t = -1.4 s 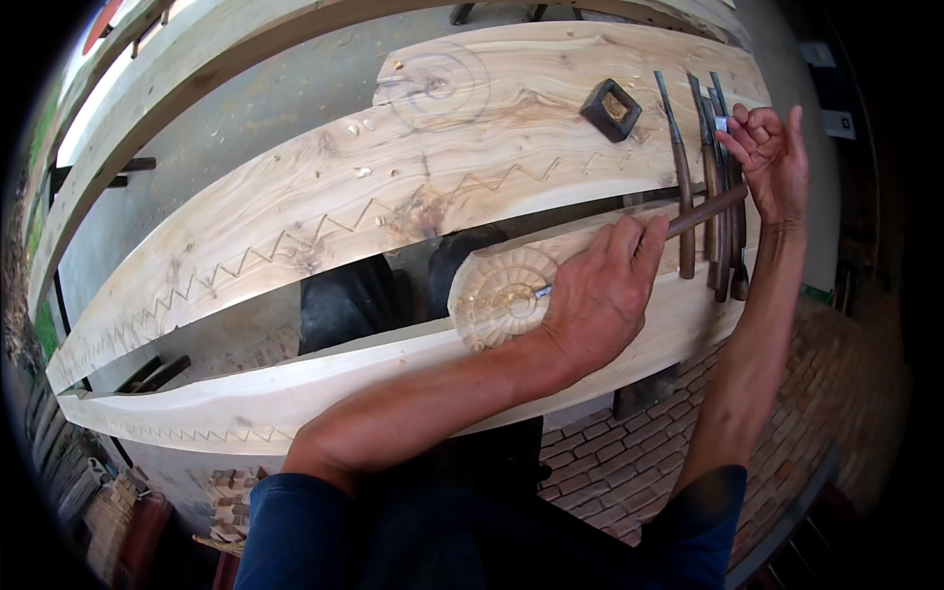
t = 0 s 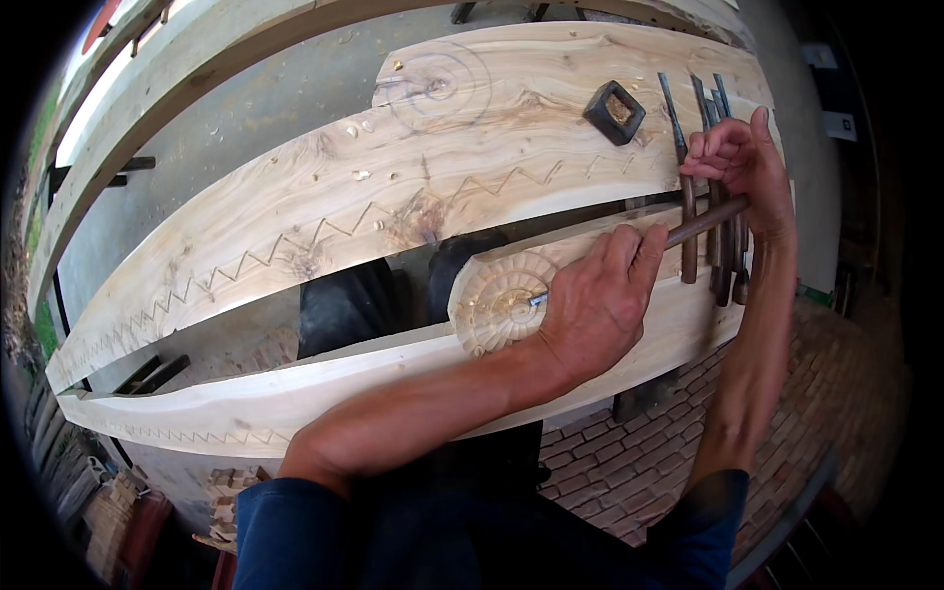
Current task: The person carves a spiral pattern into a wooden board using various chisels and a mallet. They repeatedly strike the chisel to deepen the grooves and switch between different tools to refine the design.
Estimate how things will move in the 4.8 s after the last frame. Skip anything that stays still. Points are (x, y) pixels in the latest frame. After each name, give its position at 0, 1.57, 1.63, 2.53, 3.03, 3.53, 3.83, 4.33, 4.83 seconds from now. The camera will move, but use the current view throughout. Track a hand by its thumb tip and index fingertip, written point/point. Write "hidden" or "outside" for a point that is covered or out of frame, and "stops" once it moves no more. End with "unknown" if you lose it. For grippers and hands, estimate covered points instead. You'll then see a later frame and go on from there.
narrow gouge with wooden handle: (649, 248) (649, 255) (649, 255) (647, 306) (644, 314) stops
left hand: (628, 280)/(661, 222) (628, 281)/(670, 225) (628, 282)/(669, 226) (644, 328)/(683, 276) (659, 331)/(682, 286) stops
right hand: (761, 107)/(717, 153) (778, 178)/(759, 203) (774, 178)/(756, 202) (781, 269)/(763, 284) (783, 289)/(763, 301) stops

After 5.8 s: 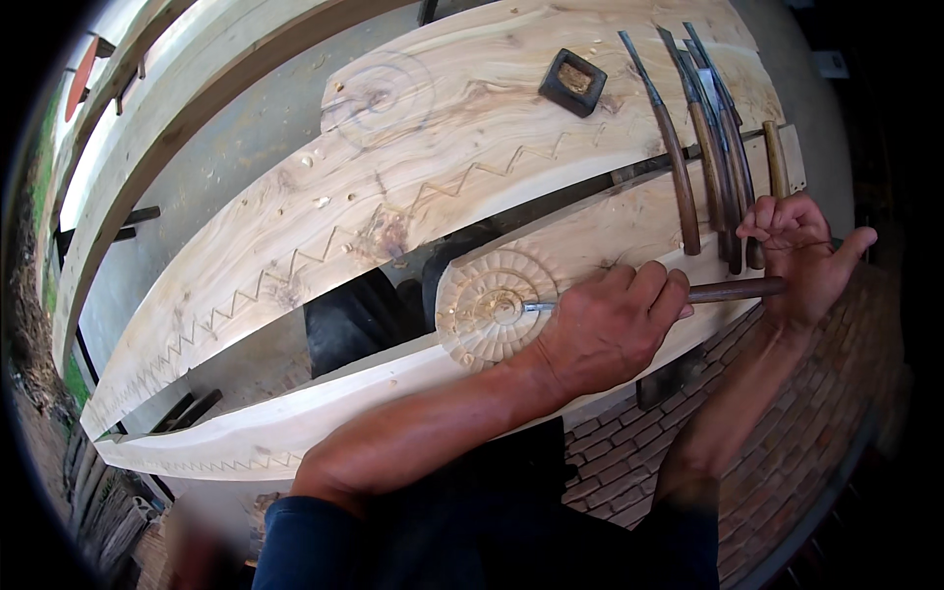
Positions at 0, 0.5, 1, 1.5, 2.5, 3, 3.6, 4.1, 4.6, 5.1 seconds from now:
narrow gouge with wooden handle: (661, 296) (659, 291) (655, 288) (654, 292) (648, 362) (638, 362) (637, 353) (636, 354) (632, 355) (620, 385)
left hand: (684, 312)/(676, 286) (686, 308)/(676, 283) (677, 303)/(667, 282) (677, 308)/(668, 289) (668, 374)/(672, 336) (651, 383)/(658, 350) (653, 382)/(653, 350) (659, 380)/(639, 355) (661, 372)/(621, 360) (648, 413)/(619, 400)
right hand: (875, 235)/(789, 231) (860, 221)/(780, 230) (843, 206)/(758, 220) (846, 215)/(766, 232) (774, 333)/(741, 323) (682, 398)/(696, 361) (684, 386)/(695, 353) (683, 382)/(692, 351) (672, 384)/(683, 355) (653, 430)/(672, 394)

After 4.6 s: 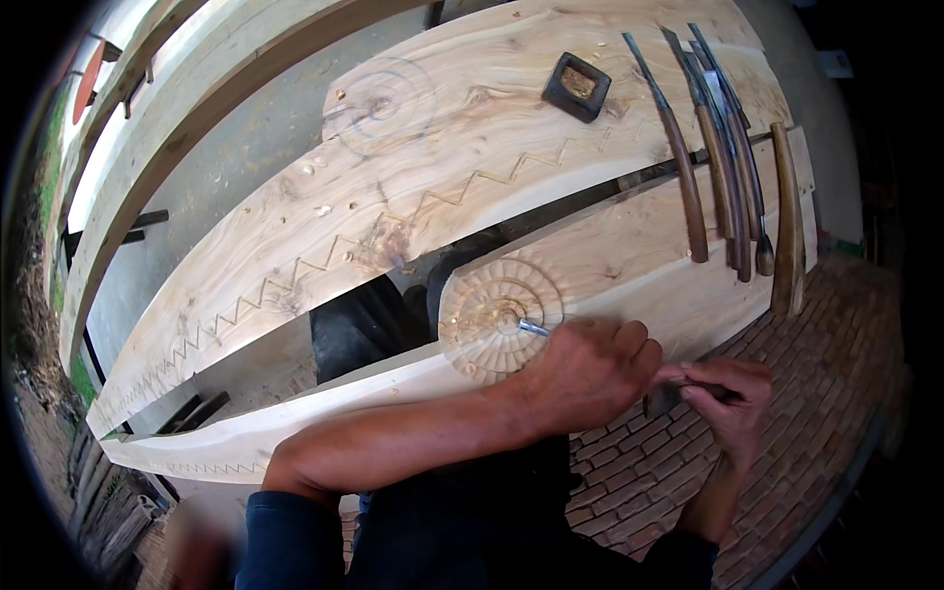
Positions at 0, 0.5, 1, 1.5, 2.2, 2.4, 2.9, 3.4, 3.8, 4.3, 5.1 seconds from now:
narrow gouge with wooden handle: (637, 364) (624, 395) (657, 338) (622, 330) (625, 370) (630, 365) (614, 403) (474, 444) (473, 416) (791, 196) (765, 172)
left hand: (666, 383)/(626, 370) (652, 424)/(623, 410) (625, 388)/(651, 343) (539, 511)/(562, 489) (625, 397)/(651, 363) (627, 391)/(657, 357) (600, 418)/(644, 391) (485, 466)/(487, 450) (476, 449)/(482, 441) (469, 413)/(470, 413) (472, 412)/(474, 412)
right hand: (678, 394)/(689, 365) (657, 440)/(677, 405) (677, 394)/(685, 387) (647, 386)/(649, 377) (667, 406)/(678, 381) (677, 401)/(686, 372) (649, 428)/(661, 399) (520, 469)/(526, 450) (495, 476)/(520, 473) (779, 235)/(781, 250) (739, 204)/(747, 212)

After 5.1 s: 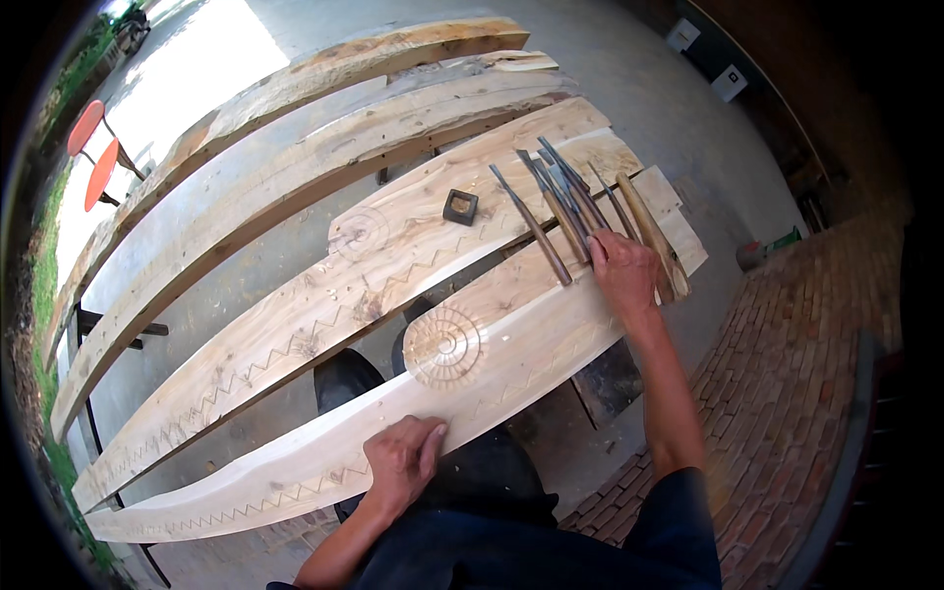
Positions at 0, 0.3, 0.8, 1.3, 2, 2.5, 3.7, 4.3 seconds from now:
wide flat chisel with dark handle: (581, 214) (581, 214) (581, 214) (581, 214) (614, 234) (510, 444) (497, 393) (495, 389)
left hand: (440, 428)/(441, 427) (440, 427)/(440, 426) (440, 426)/(441, 426) (441, 427)/(441, 425) (448, 433)/(447, 426) (532, 457)/(514, 429) (552, 420)/(509, 413) (550, 402)/(511, 408)
right hand: (593, 241)/(602, 243) (573, 242)/(578, 242) (600, 246)/(605, 247) (605, 251)/(610, 248) (619, 277)/(631, 281) (555, 490)/(547, 492) (569, 456)/(558, 432) (565, 451)/(554, 428)

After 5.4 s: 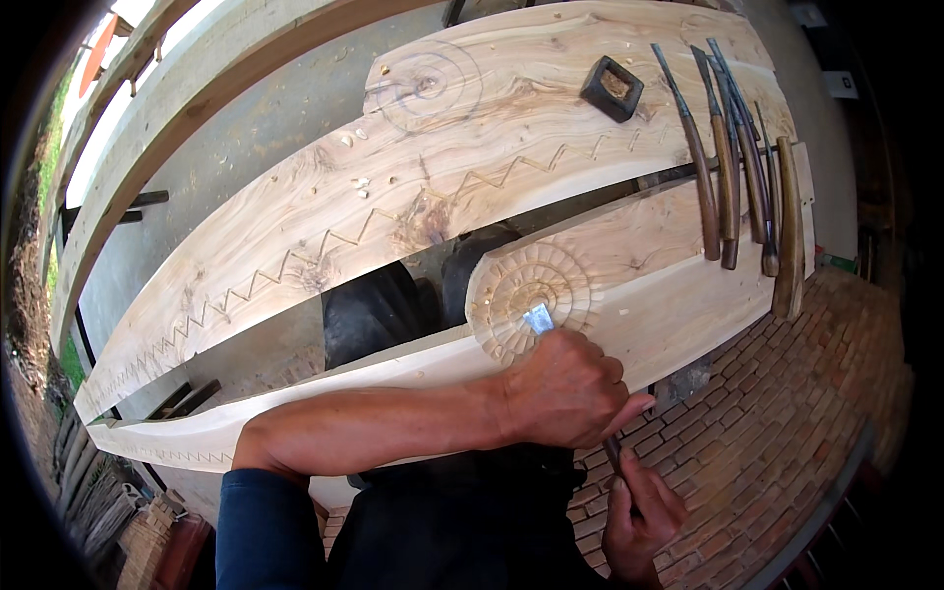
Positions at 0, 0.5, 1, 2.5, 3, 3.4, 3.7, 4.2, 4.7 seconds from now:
wide flat chisel with dark handle: (593, 406) (591, 408) (617, 410) (652, 353) (656, 365) (654, 365) (655, 359) (649, 353) (613, 407)
left hand: (638, 406)/(585, 403) (639, 405)/(587, 402) (627, 452)/(611, 409) (668, 380)/(642, 350) (666, 396)/(641, 363) (666, 398)/(641, 364) (667, 389)/(641, 358) (666, 379)/(634, 354) (652, 433)/(612, 403)
right hand: (624, 482)/(627, 452) (616, 483)/(619, 454) (641, 473)/(654, 443) (711, 389)/(707, 356) (708, 409)/(706, 375) (704, 413)/(705, 376) (710, 401)/(707, 367) (710, 387)/(704, 355) (638, 461)/(645, 436)

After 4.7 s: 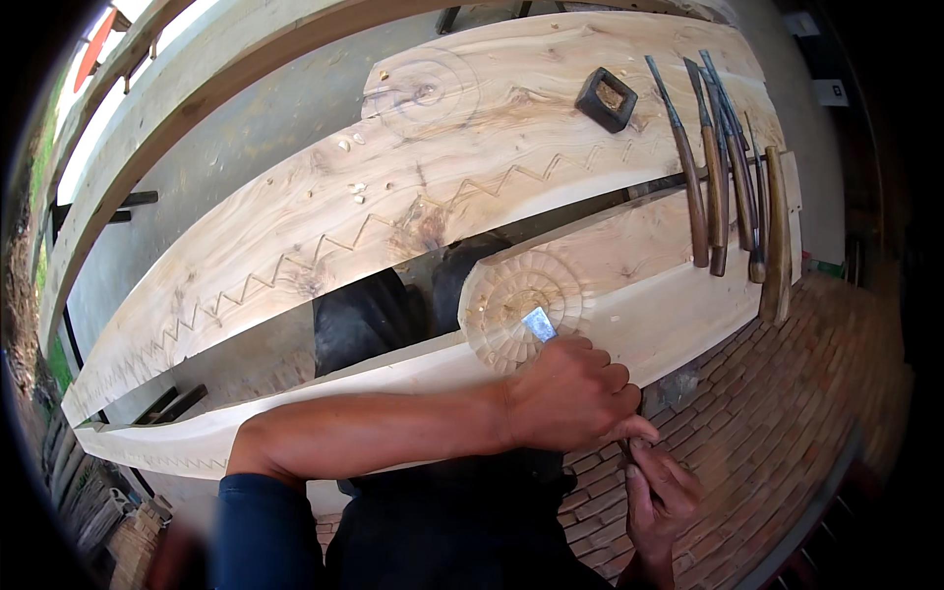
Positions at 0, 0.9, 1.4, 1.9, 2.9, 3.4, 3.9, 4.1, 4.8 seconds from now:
wide flat chisel with dark handle: (603, 412) (595, 412) (589, 416) (585, 420) (589, 424) (590, 424) (587, 416) (584, 418) (635, 415)
left hand: (643, 435)/(603, 407) (639, 431)/(591, 410) (642, 426)/(589, 416) (640, 426)/(586, 417) (645, 427)/(588, 416) (645, 426)/(590, 417) (640, 419)/(587, 414) (637, 416)/(587, 412) (634, 437)/(624, 408)
right hand: (630, 464)/(636, 439) (625, 474)/(627, 449) (616, 490)/(621, 458) (610, 492)/(617, 464) (614, 497)/(619, 463) (613, 493)/(618, 467) (609, 493)/(614, 462) (610, 496)/(614, 459) (664, 454)/(673, 430)

